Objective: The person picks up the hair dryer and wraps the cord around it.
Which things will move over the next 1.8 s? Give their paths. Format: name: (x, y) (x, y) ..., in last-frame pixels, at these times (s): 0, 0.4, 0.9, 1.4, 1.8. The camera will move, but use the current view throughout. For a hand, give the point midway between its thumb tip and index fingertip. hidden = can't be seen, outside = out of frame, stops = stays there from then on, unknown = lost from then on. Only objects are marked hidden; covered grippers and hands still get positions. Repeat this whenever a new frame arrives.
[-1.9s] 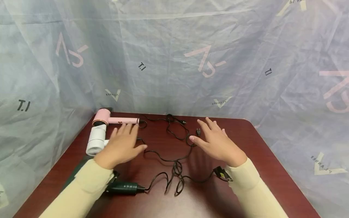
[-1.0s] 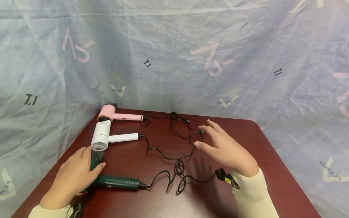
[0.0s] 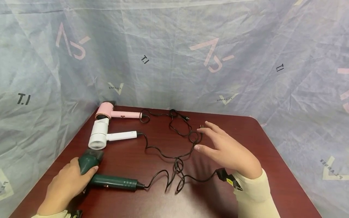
dark green hair dryer with black cord: (99, 180) (98, 180) (112, 158) (126, 136) (143, 126)
left hand: (88, 166) (87, 165) (98, 140) (115, 119) (131, 107)
right hand: (197, 139) (198, 138) (200, 137) (199, 130) (196, 134)

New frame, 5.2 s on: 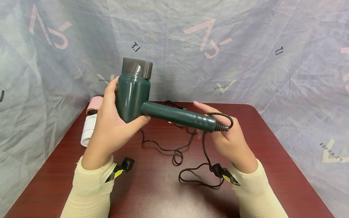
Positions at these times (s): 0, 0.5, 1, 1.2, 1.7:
dark green hair dryer with black cord: (152, 109) (153, 106) (151, 103) (150, 103) (145, 100)
left hand: (135, 97) (134, 93) (131, 91) (130, 90) (124, 89)
right hand: (199, 114) (191, 127) (189, 129) (186, 128) (189, 134)

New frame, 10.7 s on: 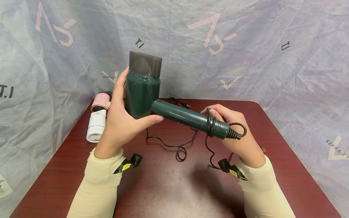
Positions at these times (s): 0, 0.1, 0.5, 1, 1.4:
dark green hair dryer with black cord: (162, 108) (161, 106) (158, 102) (156, 99) (153, 97)
left hand: (146, 93) (147, 93) (144, 90) (139, 87) (137, 85)
right hand: (206, 115) (205, 116) (201, 122) (195, 124) (194, 124)

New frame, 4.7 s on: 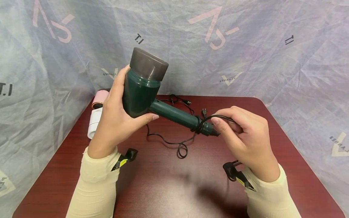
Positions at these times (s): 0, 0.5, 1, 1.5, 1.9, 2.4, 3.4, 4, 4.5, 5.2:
dark green hair dryer with black cord: (159, 108) (160, 113) (161, 115) (162, 116) (162, 112) (162, 105) (158, 99) (145, 90) (143, 85) (153, 93)
left hand: (146, 92) (148, 97) (150, 98) (150, 97) (148, 92) (148, 88) (138, 82) (123, 75) (120, 72) (133, 78)
right hand: (213, 120) (218, 113) (212, 114) (206, 117) (200, 118) (200, 119) (193, 120) (192, 128) (191, 134) (199, 131)

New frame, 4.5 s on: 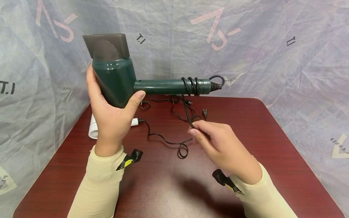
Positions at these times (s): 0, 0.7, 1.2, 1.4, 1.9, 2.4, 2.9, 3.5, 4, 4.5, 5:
dark green hair dryer with black cord: (146, 87) (155, 94) (162, 98) (163, 101) (165, 103) (167, 110) (168, 113) (169, 116) (168, 118) (166, 118) (166, 115)
left hand: (123, 74) (136, 79) (145, 84) (146, 84) (150, 87) (154, 91) (157, 94) (154, 97) (153, 99) (151, 97) (150, 91)
right hand: (192, 135) (200, 132) (209, 126) (211, 125) (213, 124) (216, 122) (216, 121) (215, 122) (214, 125) (210, 127) (205, 128)

